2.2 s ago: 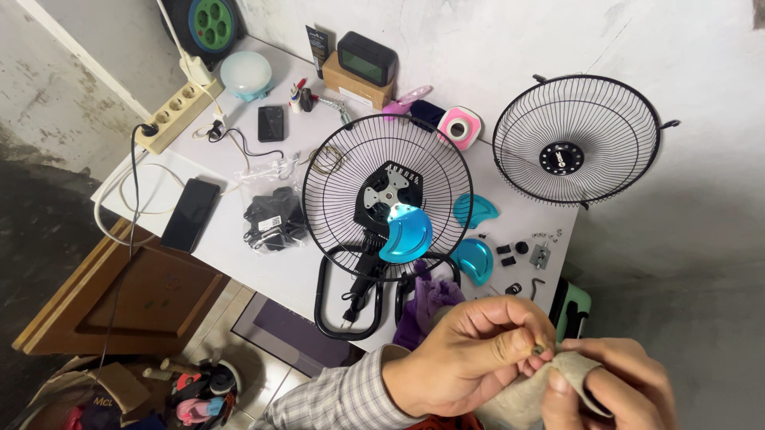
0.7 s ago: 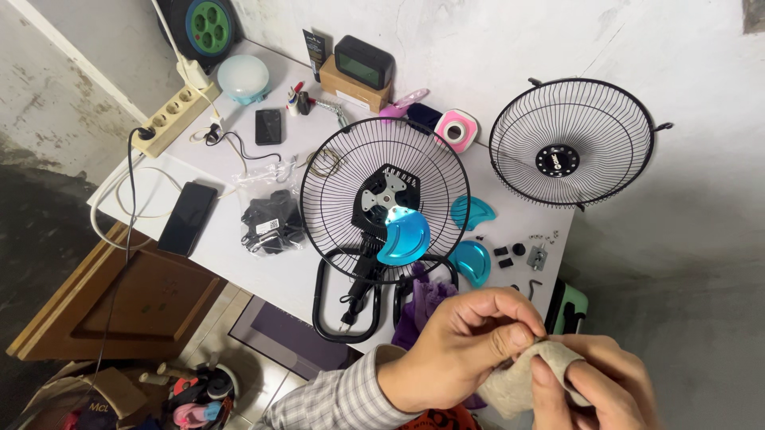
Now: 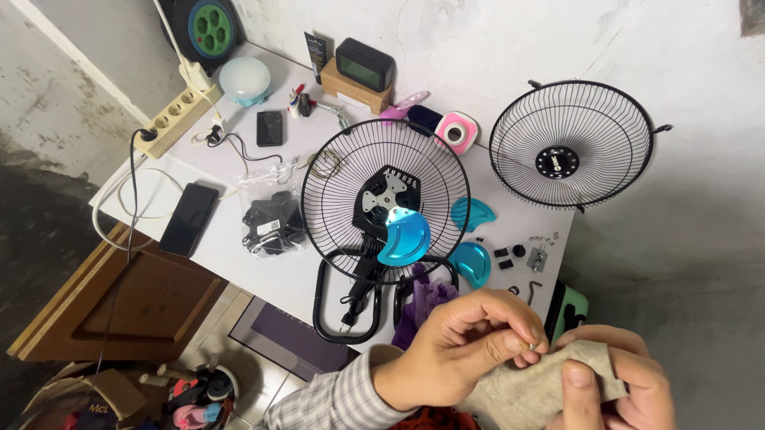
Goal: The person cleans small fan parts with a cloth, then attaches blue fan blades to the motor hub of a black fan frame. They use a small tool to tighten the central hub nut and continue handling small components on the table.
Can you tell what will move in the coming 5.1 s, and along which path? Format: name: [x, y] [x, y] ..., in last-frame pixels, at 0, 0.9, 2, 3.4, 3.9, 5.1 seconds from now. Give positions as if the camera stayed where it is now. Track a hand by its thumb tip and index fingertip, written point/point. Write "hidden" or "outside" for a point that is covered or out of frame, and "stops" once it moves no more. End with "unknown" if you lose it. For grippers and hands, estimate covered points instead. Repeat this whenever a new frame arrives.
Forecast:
beige cleaning cloth: [540, 385] [534, 381] [550, 376] [562, 361] [533, 368] [553, 364]
left hand: [515, 339]/[529, 333] [524, 345]/[530, 337] [523, 356]/[524, 334] [527, 361]/[535, 352] [517, 341]/[516, 331] [526, 357]/[525, 348]
right hand: [574, 363]/[591, 359] [557, 364]/[574, 359] [572, 357]/[592, 354] [558, 345]/[574, 337] [557, 349]/[563, 346] [557, 348]/[573, 344]

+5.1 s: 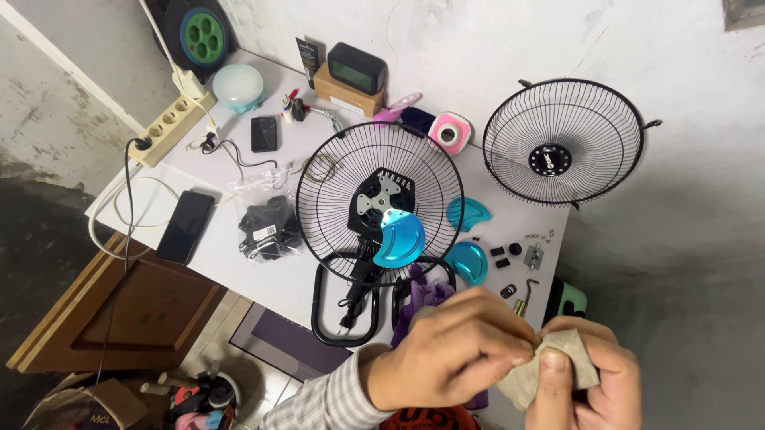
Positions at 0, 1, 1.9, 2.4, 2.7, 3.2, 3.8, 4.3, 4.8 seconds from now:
beige cleaning cloth: [547, 365] [523, 362] [496, 340] [446, 310] [427, 298] [421, 317] stops
small metal screw: hidden [525, 335] hidden hidden hidden hidden [474, 325] [486, 318] [571, 249]
left hand: [520, 359]/[519, 350] [514, 338]/[520, 326] [489, 309]/[502, 296] [466, 313]/[462, 305] [459, 319]/[458, 310] [458, 320]/[465, 316] [469, 330]/[470, 322] [479, 322]/[480, 317] [474, 316]/[477, 316]
right hand: [552, 349]/[569, 344] [537, 341]/[552, 333] [524, 315]/[527, 307] [439, 321]/[445, 306] [427, 334]/[431, 317] [442, 345]/[444, 331] [481, 333]/[483, 322] [493, 323]/[494, 315] [570, 253]/[574, 251]

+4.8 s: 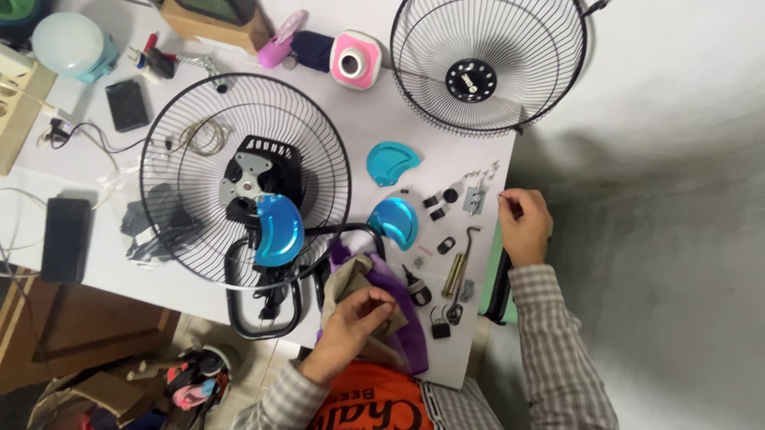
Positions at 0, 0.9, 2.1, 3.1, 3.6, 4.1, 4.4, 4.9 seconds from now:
beige cleaning cloth: [356, 293] [356, 293] [356, 293] [359, 311] stops
small metal screw: [500, 195] [484, 178] hidden hidden hidden hidden hidden hidden
left hand: [387, 307]/[392, 305] [384, 303]/[389, 301] [284, 329]/[279, 328] [347, 341]/[338, 332] [350, 332]/[342, 324] [356, 327]/[349, 317] stops
right hand: [500, 200]/[504, 197] [487, 184]/[488, 180] [336, 332]/[341, 318] [419, 285]/[422, 280] [492, 187]/[494, 181] [488, 173]/[485, 169] stops

